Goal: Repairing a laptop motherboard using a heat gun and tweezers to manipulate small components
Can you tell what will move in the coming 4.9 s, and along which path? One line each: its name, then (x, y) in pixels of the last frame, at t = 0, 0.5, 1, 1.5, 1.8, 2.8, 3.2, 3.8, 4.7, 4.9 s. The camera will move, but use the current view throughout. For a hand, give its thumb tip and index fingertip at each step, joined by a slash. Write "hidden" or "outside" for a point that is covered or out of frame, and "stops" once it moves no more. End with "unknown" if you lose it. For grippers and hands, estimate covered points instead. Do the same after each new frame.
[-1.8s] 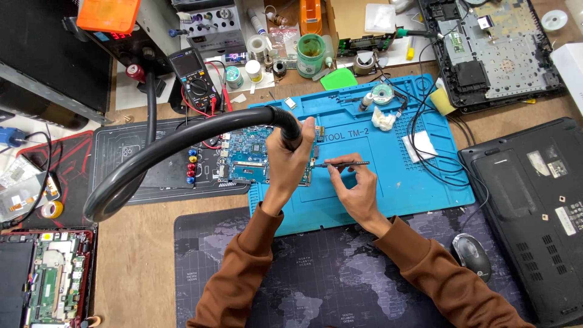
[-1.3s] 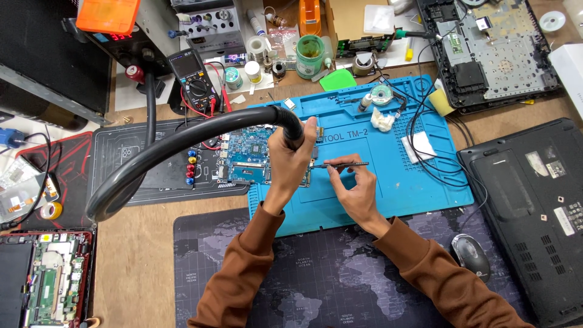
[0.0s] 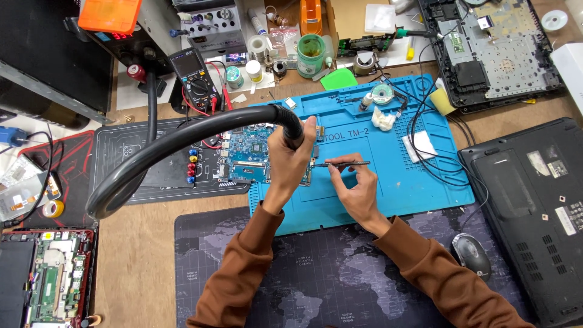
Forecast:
black heat gun with hose: (294, 137) (293, 135) (292, 135) (292, 134) (292, 134) (290, 135) (290, 134) (290, 136) (272, 127) (265, 124)
dark metal tweezers: (343, 164) (338, 165) (335, 166) (334, 166) (334, 166) (334, 167) (334, 167) (334, 167) (343, 118) (333, 104)
left hand: (315, 120)/(308, 148) (313, 118)/(308, 146) (313, 117)/(309, 142) (313, 117)/(309, 142) (312, 117)/(309, 141) (311, 118)/(308, 143) (311, 116)/(308, 143) (311, 118)/(307, 144) (284, 102)/(287, 124) (278, 97)/(282, 121)
right hand: (331, 164)/(329, 163) (326, 167)/(325, 165) (324, 169)/(321, 165) (323, 169)/(320, 165) (323, 168)/(320, 165) (322, 168)/(320, 165) (323, 168)/(321, 167) (323, 169)/(322, 167) (338, 121)/(339, 115) (334, 101)/(331, 101)

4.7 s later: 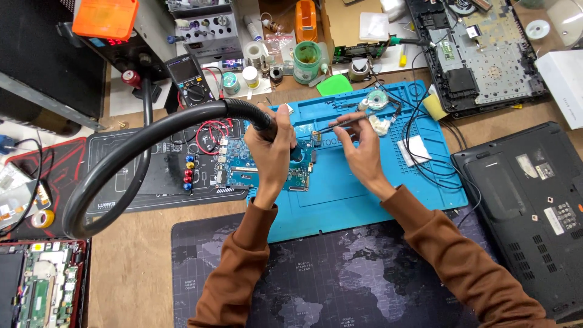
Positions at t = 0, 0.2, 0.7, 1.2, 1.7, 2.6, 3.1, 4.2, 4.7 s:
black heat gun with hose: (272, 134) (266, 130) (178, 141) (134, 144) (121, 142) stops
dark metal tweezers: (341, 124) (331, 110) (215, 71) (158, 66) (154, 64) stops
left hand: (284, 109)/(288, 131) (278, 104)/(282, 127) (154, 109)/(170, 127) (96, 117)/(120, 134) (85, 116)/(113, 136) stops
right hand: (336, 127)/(336, 121) (332, 107)/(329, 107) (221, 79)/(221, 84) (168, 73)/(158, 64) (170, 69)/(148, 56) stops

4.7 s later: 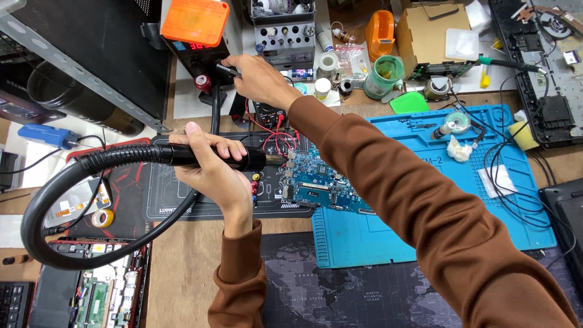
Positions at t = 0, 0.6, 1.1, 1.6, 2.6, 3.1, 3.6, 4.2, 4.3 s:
black heat gun with hose: (220, 157) (221, 157) (220, 156) (225, 156) (276, 161) (318, 168) (343, 167) (352, 167) (355, 161)
dark metal tweezers: (230, 70) (231, 70) (231, 71) (232, 70) (404, 102) (411, 120) (418, 136) (411, 137) (411, 137)
left hand: (191, 126)/(213, 150) (192, 126)/(212, 149) (192, 126)/(214, 149) (196, 125)/(218, 150) (255, 127)/(266, 149) (307, 133)/(315, 154) (338, 136)/(342, 152) (353, 136)/(356, 155) (356, 130)/(359, 149)
right hand: (242, 77)/(222, 61) (245, 79)/(222, 61) (244, 80)/(221, 59) (245, 80)/(223, 59) (411, 96)/(400, 92) (403, 126)/(411, 115) (410, 141)/(415, 130) (407, 142)/(409, 132) (406, 141)/(409, 133)

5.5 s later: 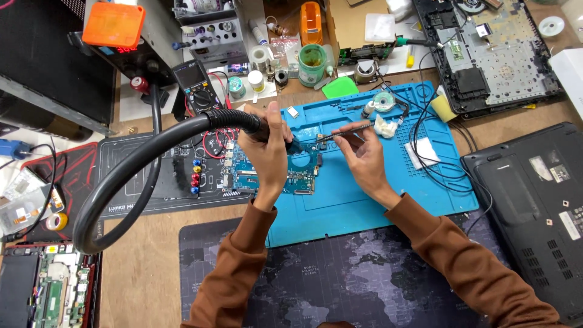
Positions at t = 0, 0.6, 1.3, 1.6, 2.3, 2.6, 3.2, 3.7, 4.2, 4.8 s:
black heat gun with hose: (265, 133) (265, 148) (269, 153) (270, 154) (277, 158) (279, 156) (276, 156) (273, 155) (271, 153) (278, 152)
dark metal tweezers: (344, 132) (345, 168) (344, 174) (345, 174) (343, 176) (341, 175) (338, 176) (343, 171) (345, 163) (350, 168)
left hand: (274, 105)/(279, 124) (276, 122)/(280, 144) (280, 127)/(286, 148) (281, 128)/(285, 149) (291, 135)/(295, 155) (295, 134)/(298, 155) (288, 132)/(292, 152) (285, 131)/(290, 151) (284, 130)/(287, 150) (292, 130)/(296, 150)
right hand: (337, 138)/(340, 131) (337, 174)/(340, 167) (336, 177)/(340, 171) (336, 176)/(340, 172) (335, 179)/(339, 175) (333, 178)/(336, 174) (330, 180)/(332, 175) (334, 175)/(337, 170) (360, 164)/(358, 160) (340, 174)/(344, 167)

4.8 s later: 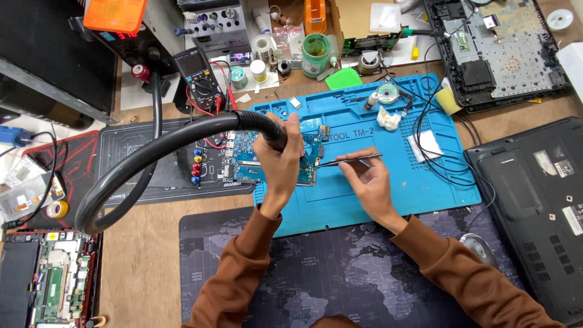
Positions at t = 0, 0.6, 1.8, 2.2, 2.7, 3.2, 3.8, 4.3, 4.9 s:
black heat gun with hose: (280, 140) (280, 140) (285, 140) (287, 139) (288, 139) (291, 137) (288, 135) (291, 134) (286, 132)
dark metal tweezers: (352, 159) (342, 163) stops
left hand: (294, 118)/(297, 138) (295, 117)/(299, 138) (301, 118)/(304, 141) (302, 117)/(306, 141) (303, 117)/(306, 141) (306, 116)/(310, 142) (304, 115)/(306, 139) stops
right hand: (341, 165)/(345, 158) (333, 167)/(335, 160) stops

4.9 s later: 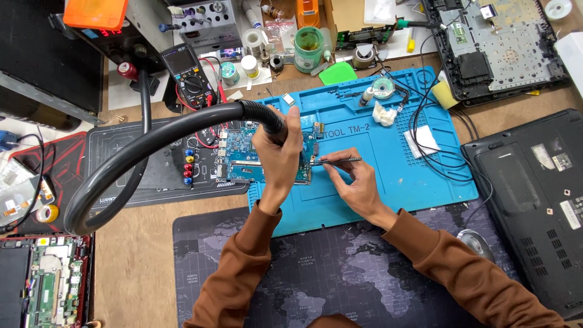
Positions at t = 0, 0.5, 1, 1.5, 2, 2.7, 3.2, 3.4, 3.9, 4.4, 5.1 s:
black heat gun with hose: (278, 131) (278, 132) (278, 133) (281, 134) (283, 136) (280, 134) (282, 136) (286, 138) stops
left hand: (296, 110)/(298, 136) (294, 110)/(298, 134) (294, 110)/(298, 137) (298, 111)/(300, 137) (298, 115)/(301, 140) (297, 112)/(300, 138) (299, 114)/(301, 139) (303, 117)/(302, 142) (306, 117)/(304, 145) stops

